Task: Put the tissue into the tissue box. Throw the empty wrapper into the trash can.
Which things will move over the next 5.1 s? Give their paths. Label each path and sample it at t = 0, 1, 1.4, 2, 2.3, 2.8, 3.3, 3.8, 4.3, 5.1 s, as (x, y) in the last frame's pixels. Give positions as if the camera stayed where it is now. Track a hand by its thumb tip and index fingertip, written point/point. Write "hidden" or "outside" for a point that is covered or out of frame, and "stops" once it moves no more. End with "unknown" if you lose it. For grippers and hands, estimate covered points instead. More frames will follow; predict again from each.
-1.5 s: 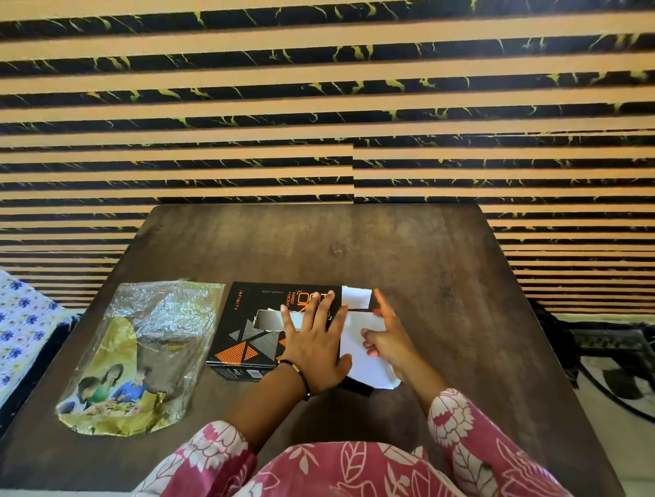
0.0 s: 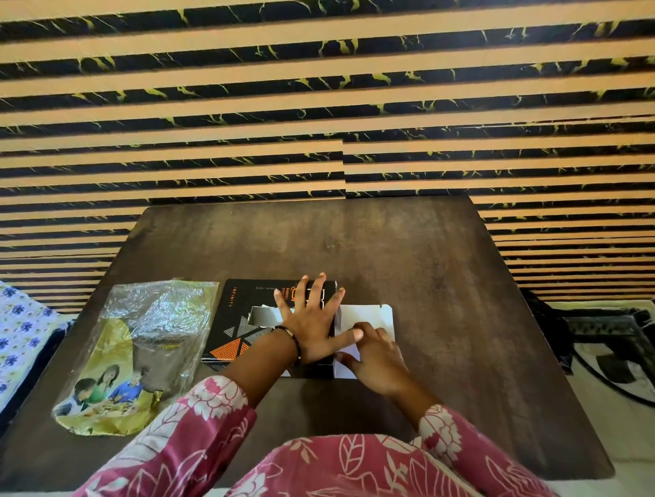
black and orange tissue box: (274, 327) (277, 325) (274, 325) (272, 323) (272, 323) (289, 283) (299, 216) (296, 199) stops
clear and yellow plastic wrapper: (139, 355) (139, 355) (139, 355) (139, 355) (139, 355) (139, 355) (139, 355) (139, 355) (139, 355) (275, 316)
left hand: (359, 333)/(342, 286) (342, 314)/(338, 277) (343, 308)/(336, 277) (331, 297)/(331, 271) (272, 311)/(268, 284) (277, 280)/(272, 260) (290, 208)/(284, 191) (289, 193)/(282, 176) (261, 258)/(247, 241) (294, 351)/(297, 318)
right hand: (338, 350)/(345, 327) (344, 333)/(351, 299) (335, 335)/(340, 304) (323, 338)/(325, 301) (300, 322)/(316, 292) (296, 282)/(311, 268) (305, 216)/(314, 200) (302, 193)/(308, 179) (298, 289)/(300, 272) (316, 355)/(313, 348)

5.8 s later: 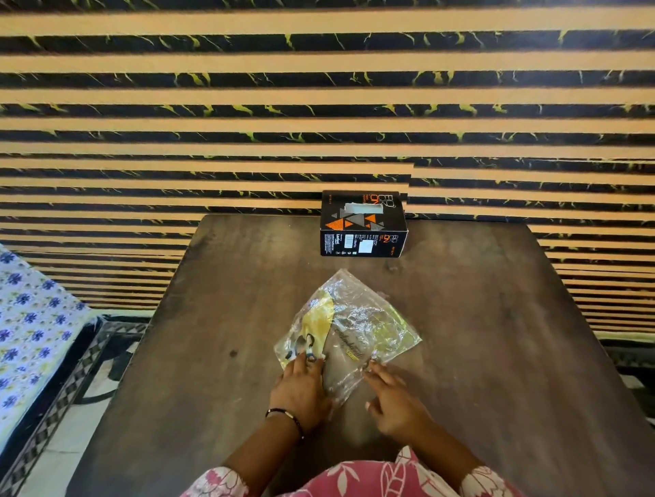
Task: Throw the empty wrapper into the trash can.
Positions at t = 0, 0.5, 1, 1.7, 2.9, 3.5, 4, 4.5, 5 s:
clear and yellow plastic wrapper: (343, 333) (349, 339) (354, 353) (363, 353) (515, 459) outside outside outside outside
left hand: (332, 392)/(319, 354) (330, 382)/(332, 378) (338, 393)/(329, 341) (377, 380)/(331, 301) (502, 492)/outside outside outside outside outside
right hand: (364, 397)/(361, 361) (353, 412)/(355, 360) (348, 412)/(373, 349) (368, 371)/(355, 361) outside/(531, 489) outside outside outside outside

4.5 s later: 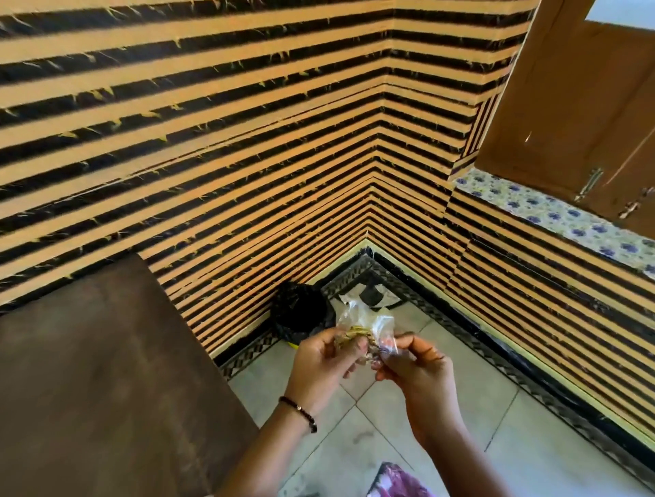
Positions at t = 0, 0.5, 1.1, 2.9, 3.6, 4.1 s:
clear and yellow plastic wrapper: (365, 331) (393, 248) (348, 232) (307, 332) (306, 317) (306, 317)
left hand: (371, 343)/(367, 342) (388, 253)/(395, 259) (351, 245)/(345, 235) (302, 339)/(287, 331) (296, 307)/(283, 302) (291, 242)/(290, 244)
right hand: (380, 357)/(379, 350) (409, 269)/(401, 244) (364, 231)/(355, 233) (305, 325)/(304, 325) (310, 288)/(306, 286) (309, 235)/(307, 233)

